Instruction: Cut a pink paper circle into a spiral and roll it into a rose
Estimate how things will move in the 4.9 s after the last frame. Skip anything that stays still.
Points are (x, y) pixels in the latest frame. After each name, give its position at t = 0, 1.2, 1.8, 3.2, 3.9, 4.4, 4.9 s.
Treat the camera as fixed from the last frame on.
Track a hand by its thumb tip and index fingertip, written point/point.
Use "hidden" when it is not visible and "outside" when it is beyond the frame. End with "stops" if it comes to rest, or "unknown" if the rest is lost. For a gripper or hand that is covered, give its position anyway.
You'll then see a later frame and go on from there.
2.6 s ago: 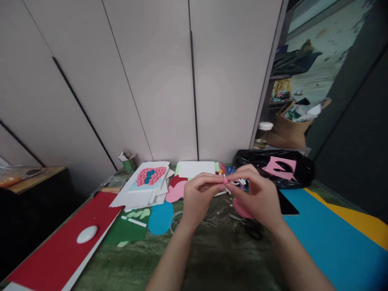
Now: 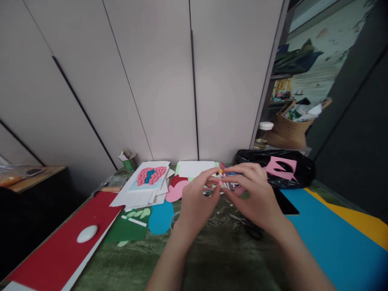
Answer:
pink paper spiral: (223, 185) (232, 182) (229, 183) (232, 181) (221, 176) (223, 179) (220, 175)
left hand: (218, 186)/(220, 169) (230, 191)/(219, 175) (226, 187)/(216, 173) (229, 191)/(220, 174) (220, 181)/(212, 171) (225, 189)/(218, 177) (221, 189)/(224, 168)
right hand: (226, 185)/(223, 181) (228, 187)/(229, 185) (224, 187)/(227, 185) (229, 186)/(229, 179) (229, 181)/(226, 182) (233, 182)/(228, 183) (228, 187)/(224, 183)

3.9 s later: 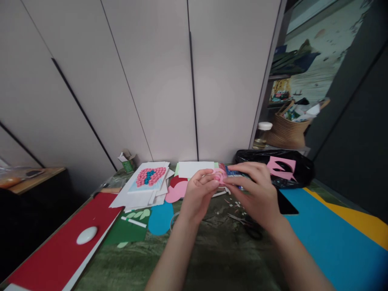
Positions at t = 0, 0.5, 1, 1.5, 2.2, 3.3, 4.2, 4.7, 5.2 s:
pink paper spiral: (220, 176) (222, 179) (219, 176) (228, 176) (226, 177) (225, 176) (231, 176) (223, 181) (230, 181)
left hand: (219, 182)/(212, 172) (224, 190)/(217, 177) (221, 189)/(223, 168) (227, 192)/(220, 169) (227, 186)/(215, 170) (227, 189)/(219, 168) (227, 189)/(217, 168) (219, 188)/(220, 164) (225, 188)/(217, 164)
right hand: (228, 181)/(225, 182) (232, 183)/(227, 183) (227, 187)/(223, 184) (232, 188)/(229, 186) (233, 177)/(233, 169) (230, 185)/(227, 169) (230, 187)/(233, 161) (228, 186)/(217, 164) (233, 188)/(226, 162)

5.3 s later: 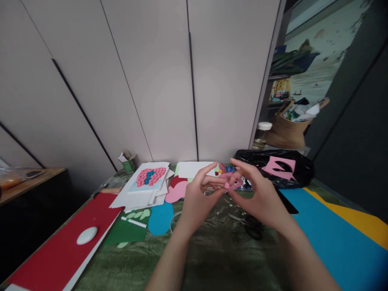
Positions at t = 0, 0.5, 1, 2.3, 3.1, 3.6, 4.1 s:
right hand: (232, 187)/(230, 160) (228, 185)/(233, 160) (229, 186)/(224, 164) (236, 185)/(239, 158) (232, 185)/(225, 163) (233, 186)/(229, 163) (234, 187)/(239, 159)

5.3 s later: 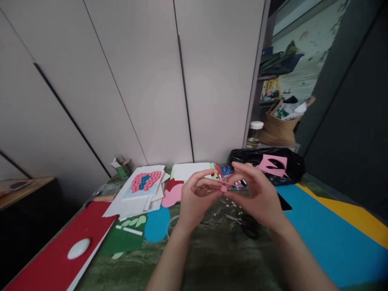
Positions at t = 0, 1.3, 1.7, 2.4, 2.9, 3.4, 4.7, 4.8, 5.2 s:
pink paper spiral: (225, 187) (230, 183) (227, 181) (225, 188) (221, 182) (211, 169) (219, 170) stops
left hand: (224, 191)/(214, 171) (224, 197)/(216, 171) (221, 191)/(213, 168) (225, 194)/(216, 169) (223, 186)/(212, 170) (213, 182)/(211, 165) (219, 186)/(211, 172) stops
right hand: (226, 189)/(232, 163) (231, 188)/(234, 168) (230, 188)/(224, 168) (231, 190)/(232, 165) (223, 185)/(227, 158) (222, 181)/(217, 175) (224, 183)/(223, 181) stops

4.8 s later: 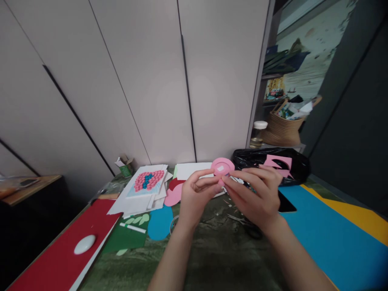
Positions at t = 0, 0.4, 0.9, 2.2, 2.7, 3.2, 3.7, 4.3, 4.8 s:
pink paper spiral: (222, 170) (220, 171) (225, 174) (228, 178) (224, 179) (227, 178) (226, 177) (228, 178) (223, 177)
left hand: (222, 185)/(214, 171) (223, 186)/(214, 171) (226, 192)/(216, 171) (226, 194)/(223, 174) (229, 196)/(222, 173) (226, 194)/(223, 174) (227, 196)/(221, 173) (224, 193)/(219, 175) (225, 193)/(218, 174)
right hand: (228, 182)/(225, 181) (226, 183)/(224, 182) (224, 185)/(219, 184) (225, 186)/(220, 185) (223, 187)/(218, 186) (224, 186)/(222, 186) (225, 186)/(220, 185) (224, 186)/(224, 187) (225, 186)/(219, 184)

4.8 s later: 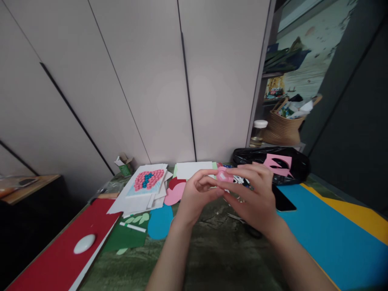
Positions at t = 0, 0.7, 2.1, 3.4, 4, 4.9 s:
left hand: (225, 192)/(218, 173) (223, 191)/(220, 176) (224, 197)/(220, 180) (225, 196)/(222, 179) (228, 197)/(221, 179) (228, 199)/(221, 179)

